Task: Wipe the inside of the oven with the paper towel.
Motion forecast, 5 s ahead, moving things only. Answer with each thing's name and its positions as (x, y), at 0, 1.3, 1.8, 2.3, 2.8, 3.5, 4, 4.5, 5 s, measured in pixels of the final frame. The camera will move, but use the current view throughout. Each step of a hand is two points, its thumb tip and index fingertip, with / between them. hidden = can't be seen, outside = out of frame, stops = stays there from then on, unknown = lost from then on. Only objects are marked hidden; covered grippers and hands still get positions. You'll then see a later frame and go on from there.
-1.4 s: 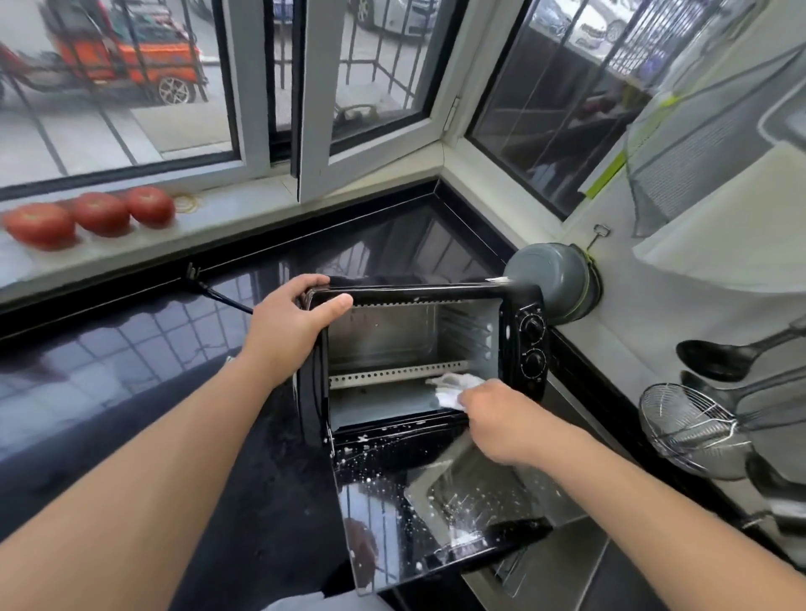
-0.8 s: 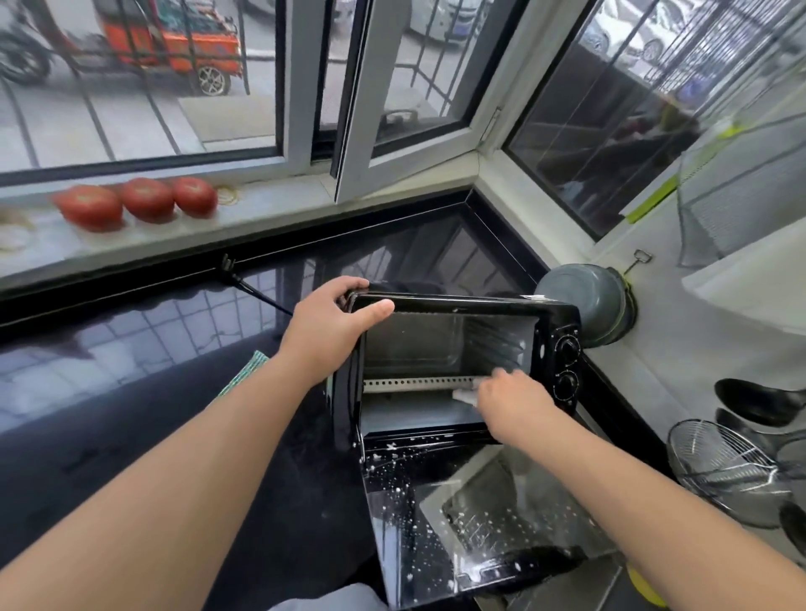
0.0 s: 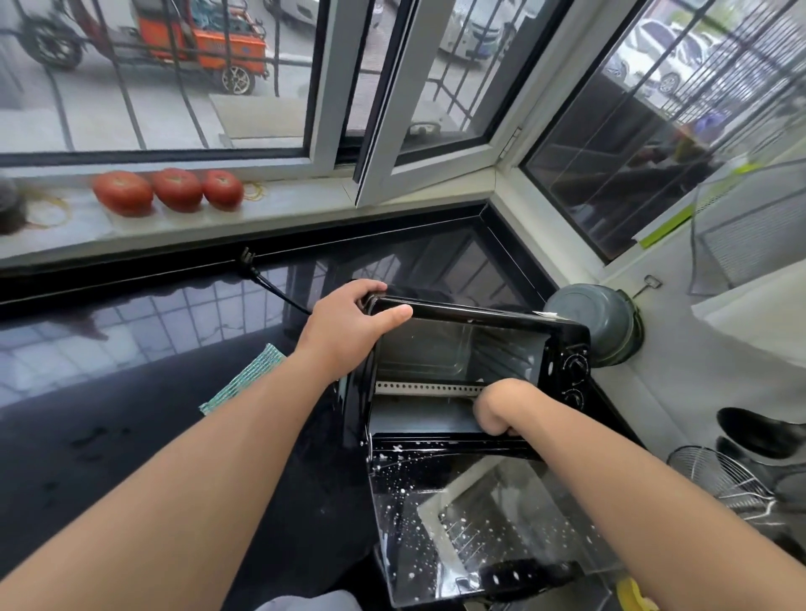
white paper towel: hidden (504, 434) (479, 393) (572, 467) (511, 443) (507, 455) (489, 459) (607, 455) (606, 488)
right hand: (502, 415)/(499, 410) (533, 446)/(516, 442) (519, 422)/(503, 416) (613, 446)/(589, 462) (521, 447)/(516, 444) (532, 449)/(528, 444) (525, 463)/(506, 459) (621, 466)/(608, 467) (593, 487)/(596, 464)

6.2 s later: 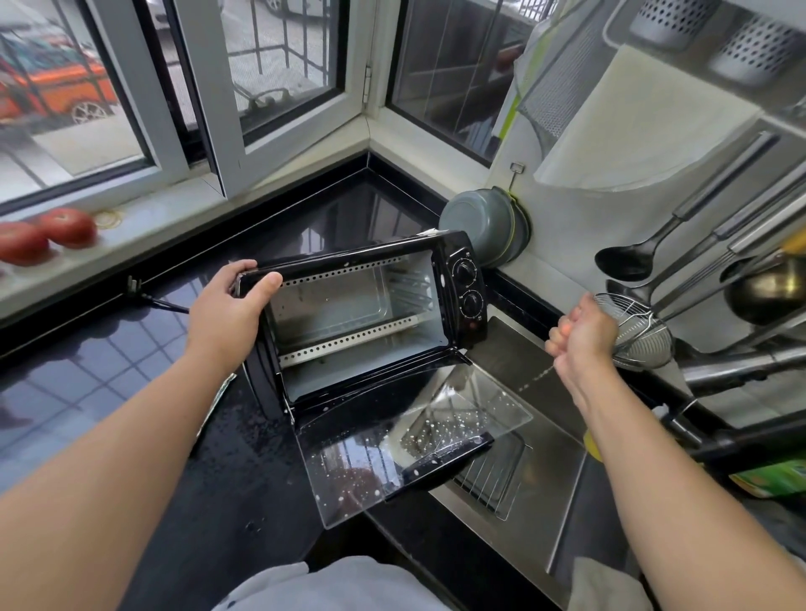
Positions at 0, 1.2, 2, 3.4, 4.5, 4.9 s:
black toaster oven: (368, 328) (368, 329) (360, 322) (357, 315) (367, 326) (363, 322)
white paper towel: hidden (451, 342) (436, 239) (439, 237) (437, 303) (403, 247)
right hand: (584, 300)/(584, 322) (472, 353)/(461, 357) (439, 235)/(450, 241) (437, 235)/(446, 234) (443, 296)/(451, 308) (409, 243)/(403, 237)

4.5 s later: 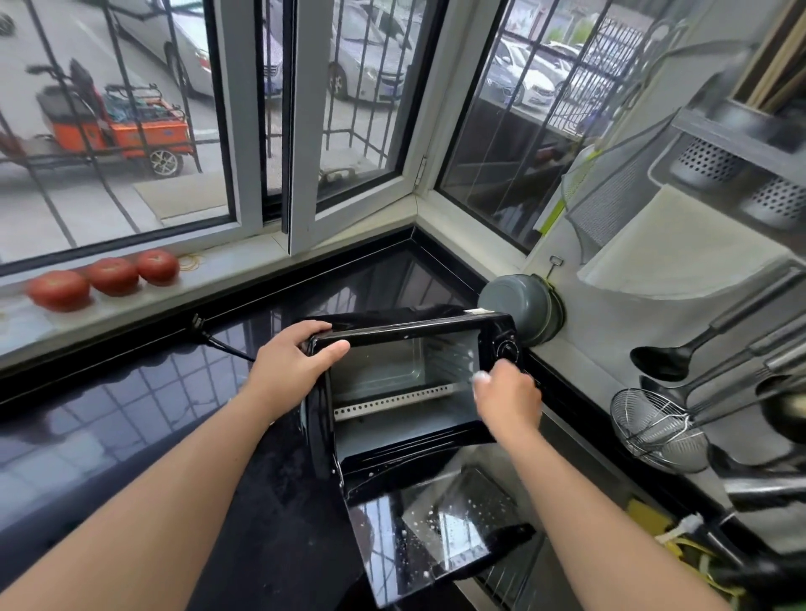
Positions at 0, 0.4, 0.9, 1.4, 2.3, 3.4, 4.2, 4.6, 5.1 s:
black toaster oven: (416, 393) (412, 388) (418, 380) (419, 372) (426, 368) (424, 353) (423, 355) stops
white paper towel: (480, 379) (456, 324) (373, 328) (332, 412) (388, 379) hidden hidden hidden hidden
left hand: (344, 342)/(332, 328) (339, 336)/(332, 324) (316, 316)/(334, 324) (319, 310)/(335, 316) (315, 306)/(329, 311) (320, 285)/(324, 300) (307, 290)/(316, 302) (309, 295)/(312, 303) (320, 287)/(311, 303)
right hand: (486, 373)/(493, 386) (461, 322)/(456, 315) (377, 327)/(373, 320) (336, 421)/(323, 426) (393, 373)/(386, 379) (356, 384)/(339, 394) (347, 386)/(338, 389) (372, 376)/(372, 382) (402, 367)/(409, 372)

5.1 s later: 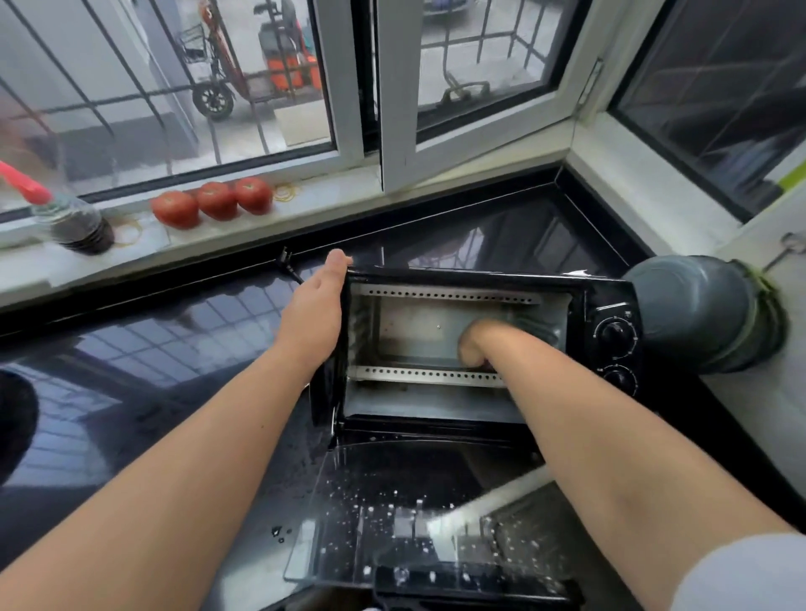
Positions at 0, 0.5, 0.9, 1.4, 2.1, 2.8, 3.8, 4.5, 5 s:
black toaster oven: (472, 359) (474, 360) (477, 350) (478, 346) (480, 347) (470, 350) (470, 361) (468, 358) (433, 380)
white paper towel: hidden (504, 390) (507, 391) (457, 378) (436, 366) (413, 353) (466, 364) (410, 357) (368, 352)
left hand: (337, 243)/(354, 259) (342, 264)/(345, 266) (356, 252)/(367, 251) (359, 244)/(369, 244) (358, 252)/(366, 250) (358, 251)/(351, 245) (360, 258)/(357, 264) (361, 299)/(362, 277) (349, 287)/(329, 264)
right hand: (472, 354)/(480, 362) (483, 363)/(492, 371) (471, 360)/(482, 372) (455, 361)/(456, 367) (398, 350)/(387, 355) (423, 348)/(409, 349) (474, 353)/(477, 356) (408, 356)/(400, 358) (379, 361)/(362, 368)

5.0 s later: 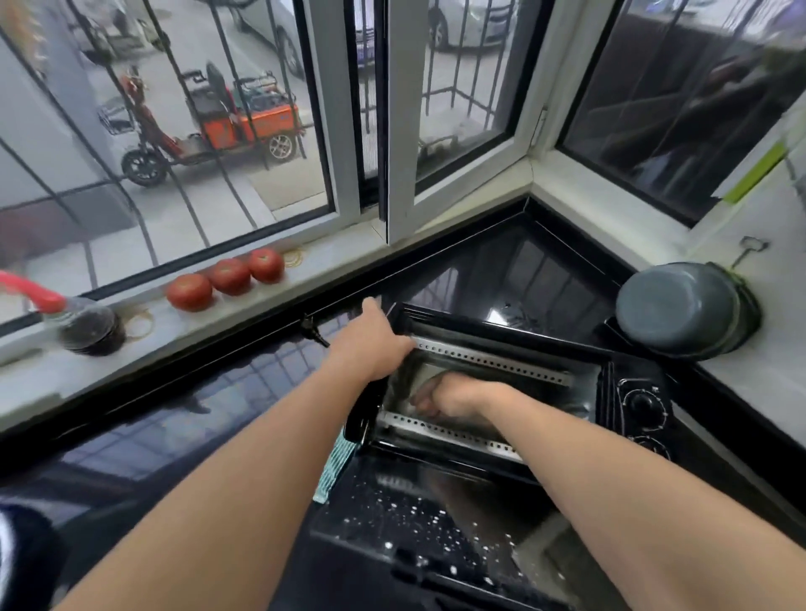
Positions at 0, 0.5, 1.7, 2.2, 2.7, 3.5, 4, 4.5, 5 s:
black toaster oven: (506, 409) (511, 389) (513, 407) (510, 398) (505, 400) (513, 395) stops
white paper towel: (421, 396) hidden hidden (420, 360) hidden hidden (451, 372) (422, 371) hidden
left hand: (408, 339)/(379, 320) (405, 368)/(402, 300) (372, 446)/(376, 431) (369, 439)/(378, 422) (364, 440)/(384, 438) (399, 435)/(369, 439) (391, 428)/(354, 434) (392, 428)/(362, 431) (394, 428)/(368, 433)
right hand: (434, 402)/(418, 412) (410, 399)/(409, 406) (439, 385)/(408, 355) (427, 373)/(418, 358) (471, 390)/(482, 376) (505, 398)/(502, 393) (471, 385)/(452, 376) (444, 380)/(414, 360) (488, 417)/(496, 423)

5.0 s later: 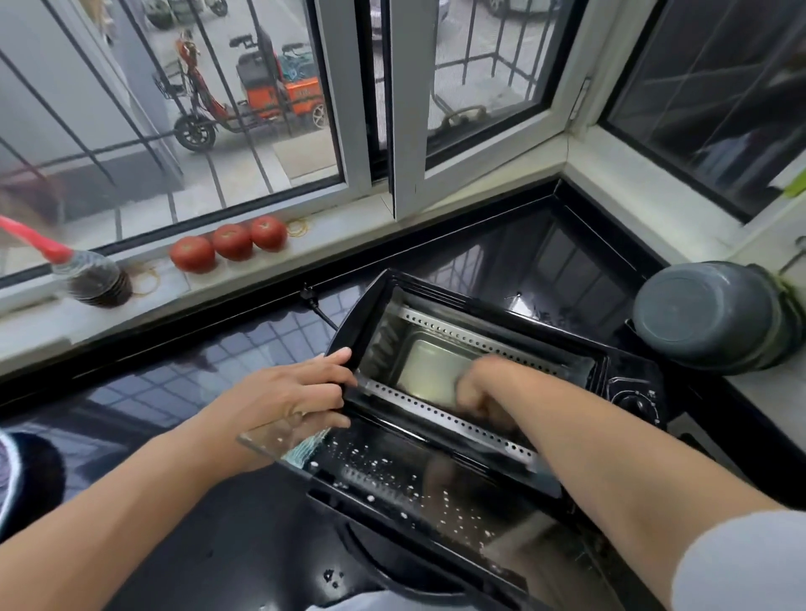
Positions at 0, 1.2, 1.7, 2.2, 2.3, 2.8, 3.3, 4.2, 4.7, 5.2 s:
black toaster oven: (485, 388) (499, 383) (495, 394) (491, 404) (492, 408) (482, 429) (481, 407) (486, 400) (492, 389) (493, 391)
white paper towel: hidden (419, 390) (422, 385) (425, 378) (424, 370) (415, 396) (378, 361) (388, 326) (402, 336) (386, 369)
left hand: (349, 414)/(326, 415) (351, 411)/(328, 418) (338, 440)/(359, 422) (339, 446)/(334, 441) (339, 441)/(331, 443) (327, 472)/(322, 468) (326, 451)/(343, 438) (341, 432)/(321, 433) (350, 422)/(328, 414) (337, 427)/(356, 385)
right hand: (474, 412)/(483, 420) (418, 361)/(412, 356) (427, 397)/(409, 393) (418, 390)/(431, 374) (418, 392)/(412, 374) (436, 382)/(425, 386) (382, 380)/(365, 379) (372, 397)/(378, 318) (377, 355)/(372, 339) (398, 393)/(383, 386)

